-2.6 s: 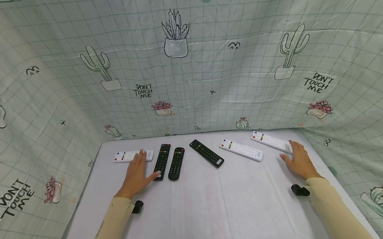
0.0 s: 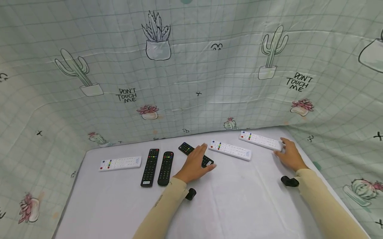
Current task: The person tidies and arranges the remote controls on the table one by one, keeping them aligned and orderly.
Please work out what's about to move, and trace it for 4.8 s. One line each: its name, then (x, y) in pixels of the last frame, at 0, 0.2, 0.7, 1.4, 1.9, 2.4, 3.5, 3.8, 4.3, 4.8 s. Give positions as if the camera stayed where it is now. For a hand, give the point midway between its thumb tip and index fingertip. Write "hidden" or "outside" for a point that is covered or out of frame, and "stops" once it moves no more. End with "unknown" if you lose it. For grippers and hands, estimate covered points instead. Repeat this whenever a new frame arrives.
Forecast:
white remote control: (260, 141) (260, 141) (260, 141) (260, 141) (260, 141) (261, 141) (264, 147) stops
left hand: (212, 153) (216, 152) (225, 148) (231, 142) (236, 140) unknown
right hand: (278, 144) (278, 144) (278, 144) (277, 144) (277, 144) (276, 145) (281, 153) stops

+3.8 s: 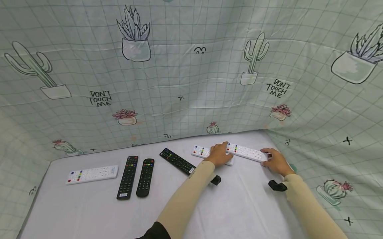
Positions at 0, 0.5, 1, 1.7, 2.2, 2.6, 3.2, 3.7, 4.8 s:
white remote control: (247, 153) (248, 152) (246, 153) (233, 165) (220, 175) (209, 183) (196, 196) (184, 207) (162, 231)
left hand: (231, 147) (230, 145) (225, 149) (212, 161) (199, 173) (188, 182) (174, 195) (162, 206) (148, 209)
right hand: (262, 158) (264, 157) (262, 158) (249, 168) (238, 176) (227, 181) (214, 193) (204, 204) outside

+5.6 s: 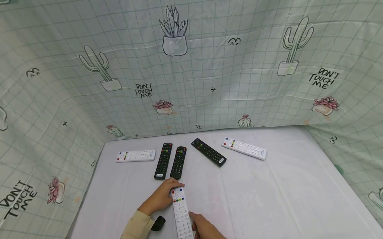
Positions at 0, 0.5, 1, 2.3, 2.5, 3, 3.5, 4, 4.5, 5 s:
left hand: (179, 191) (178, 191) (178, 190) (217, 153) (217, 149) (222, 144) (225, 143) (227, 143) stops

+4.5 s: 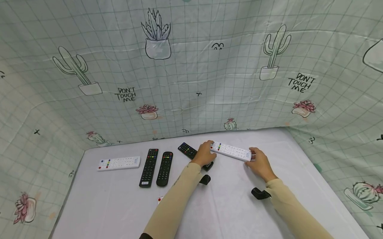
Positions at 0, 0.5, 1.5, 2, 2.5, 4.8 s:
white remote control: (230, 151) (232, 153) (224, 163) (217, 174) (209, 186) (186, 218)
left hand: (215, 147) (216, 147) (204, 157) (197, 166) (189, 177) (183, 191)
right hand: (248, 155) (251, 157) (245, 169) (238, 179) (230, 193) unknown

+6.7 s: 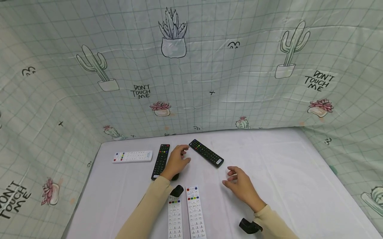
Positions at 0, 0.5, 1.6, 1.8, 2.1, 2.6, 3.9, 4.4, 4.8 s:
black remote control: (206, 153) (206, 153) (207, 153) (207, 153) (210, 156) (215, 162) (220, 187) (219, 197) (218, 202)
left hand: (191, 152) (192, 147) (195, 145) (195, 145) (196, 147) (198, 152) (206, 170) (211, 175) (212, 179)
right hand: (226, 174) (227, 164) (222, 162) (221, 162) (225, 165) (232, 171) (235, 201) (231, 213) (228, 218)

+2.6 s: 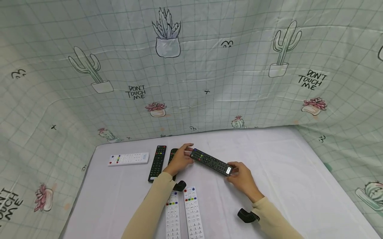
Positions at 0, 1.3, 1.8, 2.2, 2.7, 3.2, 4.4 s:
black remote control: (211, 162) (217, 187) (216, 197) (215, 202) (215, 207) (214, 209) (213, 210)
left hand: (195, 152) (202, 170) (208, 175) (209, 179) (209, 183) stops
right hand: (228, 171) (232, 201) (228, 213) (225, 219) (225, 222) (224, 223) (222, 224)

